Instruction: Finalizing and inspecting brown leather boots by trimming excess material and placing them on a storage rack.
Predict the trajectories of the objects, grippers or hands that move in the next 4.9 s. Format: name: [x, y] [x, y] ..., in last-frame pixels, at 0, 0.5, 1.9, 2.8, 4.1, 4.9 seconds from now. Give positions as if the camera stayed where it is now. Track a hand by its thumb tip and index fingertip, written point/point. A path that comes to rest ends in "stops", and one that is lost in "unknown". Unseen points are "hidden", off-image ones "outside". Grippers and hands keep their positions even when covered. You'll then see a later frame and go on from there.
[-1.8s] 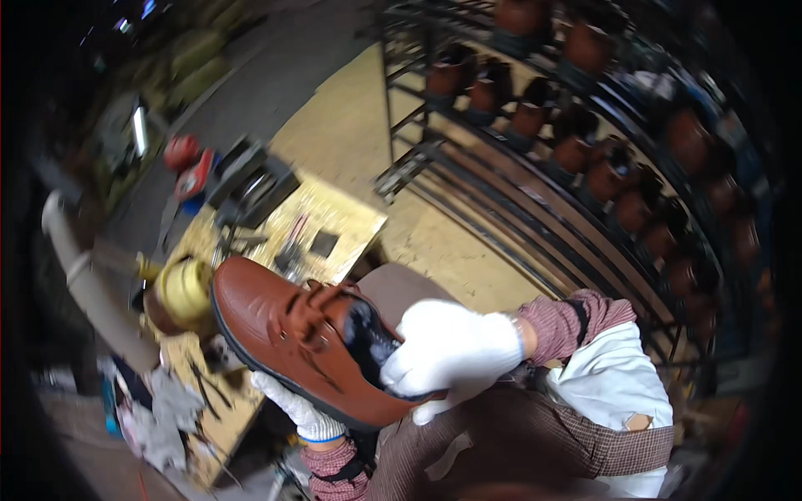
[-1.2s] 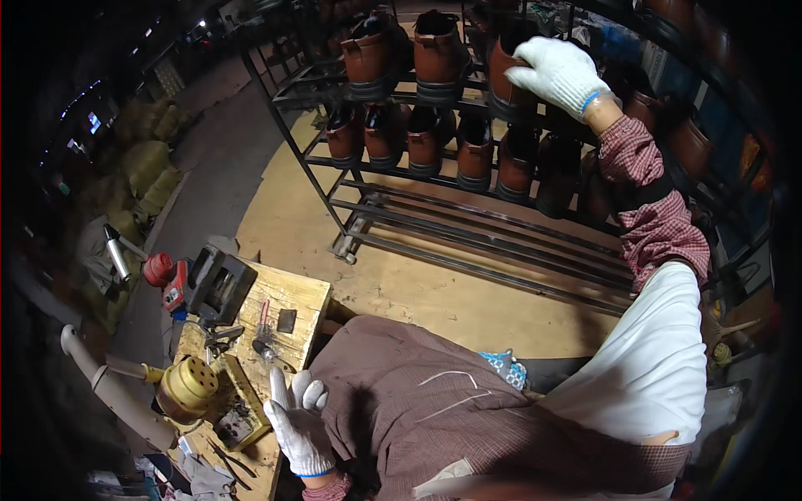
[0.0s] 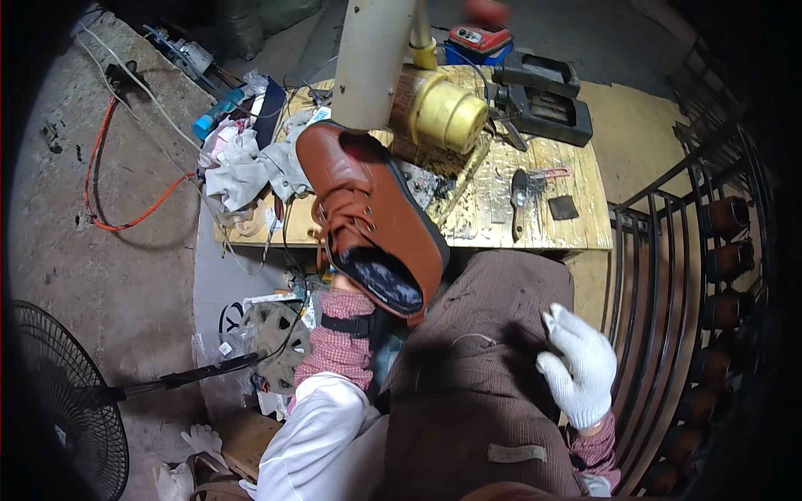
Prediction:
brown leather boot: [372, 219] [342, 228] [340, 194] [578, 334] hidden hidden
brown leather boot: hidden hidden hidden hidden [653, 417] [373, 206]
left hand: [328, 182]/[369, 152] [311, 243]/[338, 209] [310, 184]/[283, 192] [498, 263]/[506, 264] [483, 295]/[506, 270] [337, 220]/[363, 202]
right hand: [536, 356]/[552, 321] [539, 350]/[548, 324] [445, 279]/[427, 239] [550, 457]/[597, 424] [667, 448]/[680, 450] [545, 371]/[560, 345]

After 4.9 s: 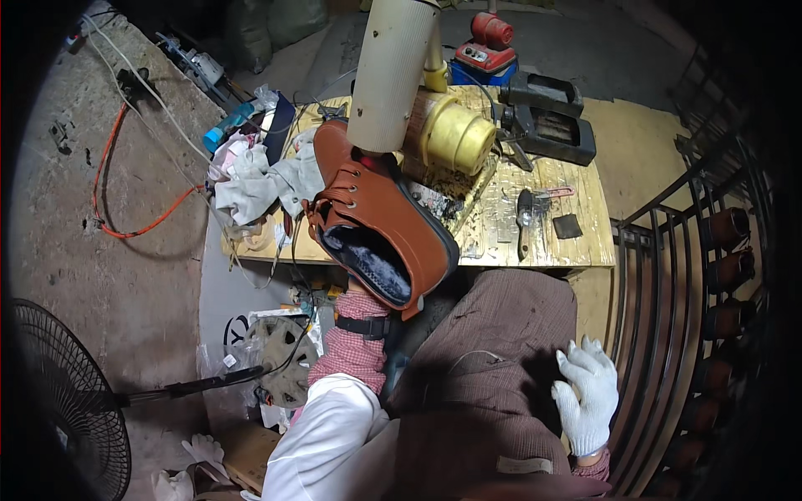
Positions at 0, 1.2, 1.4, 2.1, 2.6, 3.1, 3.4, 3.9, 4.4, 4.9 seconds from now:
brown leather boot: [380, 223] [333, 153] [336, 164] [330, 195] [338, 221] [650, 409] hidden hidden hidden hidden
brown leather boot: hidden hidden hidden hidden hidden hidden hidden hidden [643, 440] [389, 266]
left hand: [344, 237]/[370, 219] [305, 137]/[274, 158] [299, 149]/[280, 162] [297, 181]/[273, 195] [289, 223]/[312, 209] [519, 327]/[529, 269] [562, 289]/[570, 284] [566, 325]/[577, 308] [513, 320]/[531, 306] [349, 263]/[380, 248]
right hand: [551, 383]/[565, 358] [563, 354]/[570, 333] [540, 342]/[545, 316] [525, 361]/[528, 355] [524, 352]/[537, 307] outside/[616, 474] unknown

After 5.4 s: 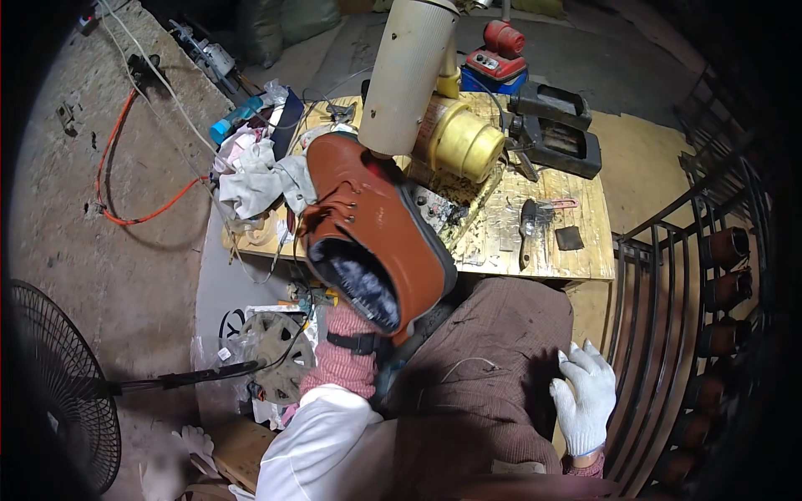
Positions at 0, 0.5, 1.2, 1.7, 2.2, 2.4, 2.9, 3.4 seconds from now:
brown leather boot: [376, 235] [390, 230] [352, 152] [418, 288] hidden hidden hidden hidden
left hand: [348, 217]/[378, 199] [340, 220]/[376, 206] [334, 138]/[293, 157] [355, 279]/[403, 258] [591, 344]/[596, 317] [591, 326]/[594, 300] [615, 358]/[621, 324] [594, 379]/[600, 358]
right hand: [555, 384]/[568, 362] [544, 379]/[557, 358] [538, 360]/[548, 340] [507, 400]/[529, 332] unknown

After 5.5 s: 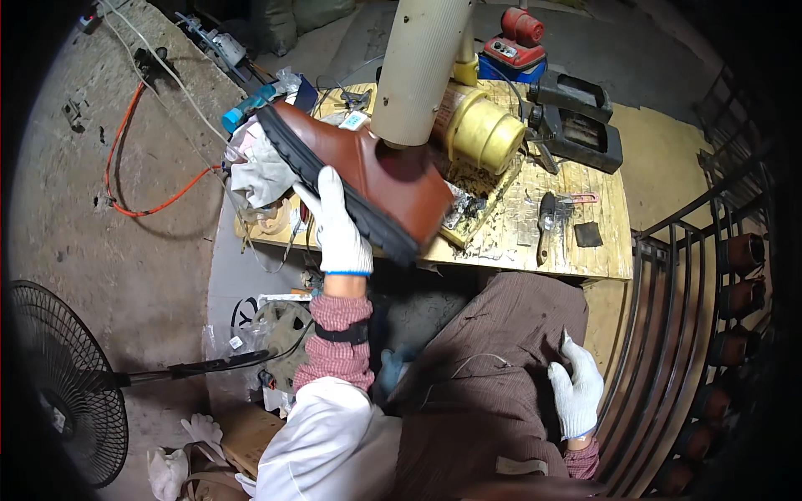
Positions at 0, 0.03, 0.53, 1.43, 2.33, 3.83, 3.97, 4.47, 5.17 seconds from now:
brown leather boot: [363, 178] [359, 172] [368, 174] [339, 205] [411, 342] hidden hidden hidden hidden
left hand: [330, 171]/[316, 173] [328, 160]/[300, 169] [330, 157]/[307, 167] [284, 219]/[321, 199] [412, 328]/[446, 326] [595, 302]/[584, 226] [671, 365]/[695, 284] [694, 381]/[703, 315] [605, 395]/[636, 340]
right hand: [553, 369]/[567, 345] [552, 368]/[567, 344] [511, 315]/[514, 274] [531, 370]/[534, 358] [439, 406]/[461, 399] unknown

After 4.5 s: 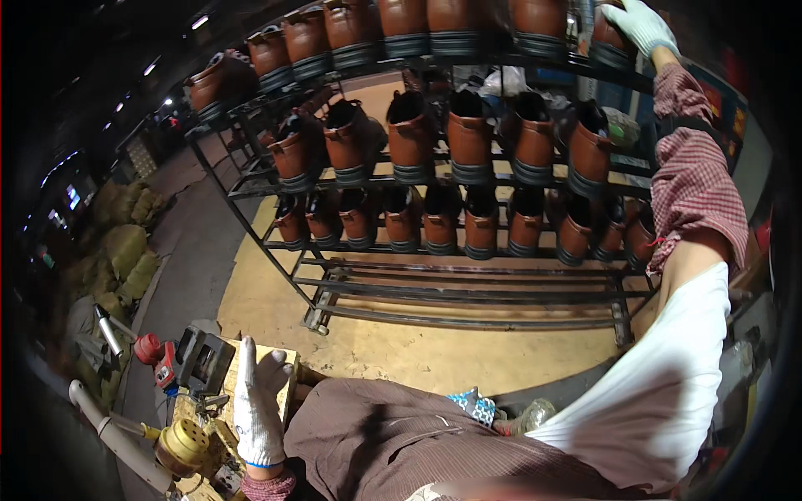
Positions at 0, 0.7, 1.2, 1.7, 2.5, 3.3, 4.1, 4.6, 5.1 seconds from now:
brown leather boot: [539, 25] [356, 150] [300, 498] outside outside outside outside outside [212, 368]
left hand: [236, 380]/[247, 341] [281, 428]/[281, 387] outside outside/[218, 489] outside outside outside outside [199, 463]/[209, 403]
right hand: [604, 10]/[616, 5] [379, 229]/[382, 205] [308, 476]/[282, 465] [342, 443]/[327, 432] [353, 441]/[336, 433] [282, 468]/[255, 466] [360, 428]/[352, 424] [350, 460]/[322, 457] [260, 374]/[278, 351]

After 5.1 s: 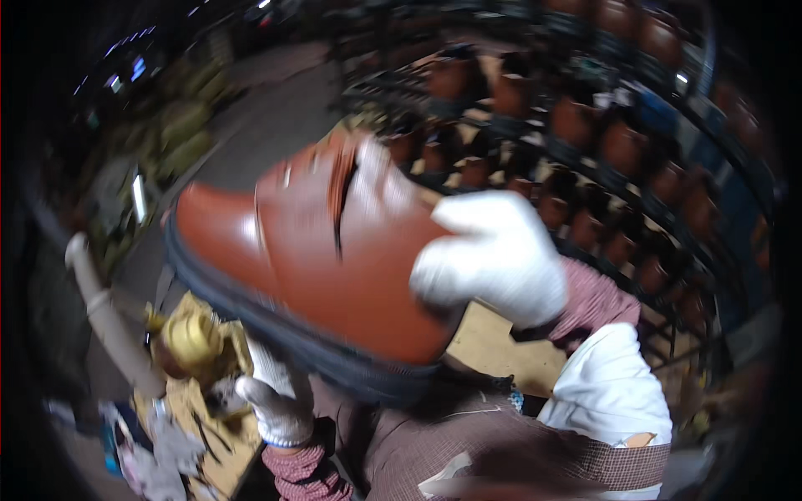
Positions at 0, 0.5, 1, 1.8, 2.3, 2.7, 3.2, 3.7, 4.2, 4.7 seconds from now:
brown leather boot: [320, 263] [737, 81] [735, 105] hidden hidden hidden hidden hidden hidden hidden
brown leather boot: hidden [675, 55] [671, 47] [258, 430] [236, 454] [237, 418] [167, 419] [209, 432] [214, 448] [303, 428]
left hand: [235, 389]/[262, 305] [316, 326]/[327, 271] [283, 369]/[291, 333] [236, 427]/[243, 408] [220, 470]/[217, 434] [205, 444]/[214, 420] [149, 415]/[148, 449] [178, 444]/[185, 462] [182, 469]/[185, 458] [265, 461]/[283, 418]

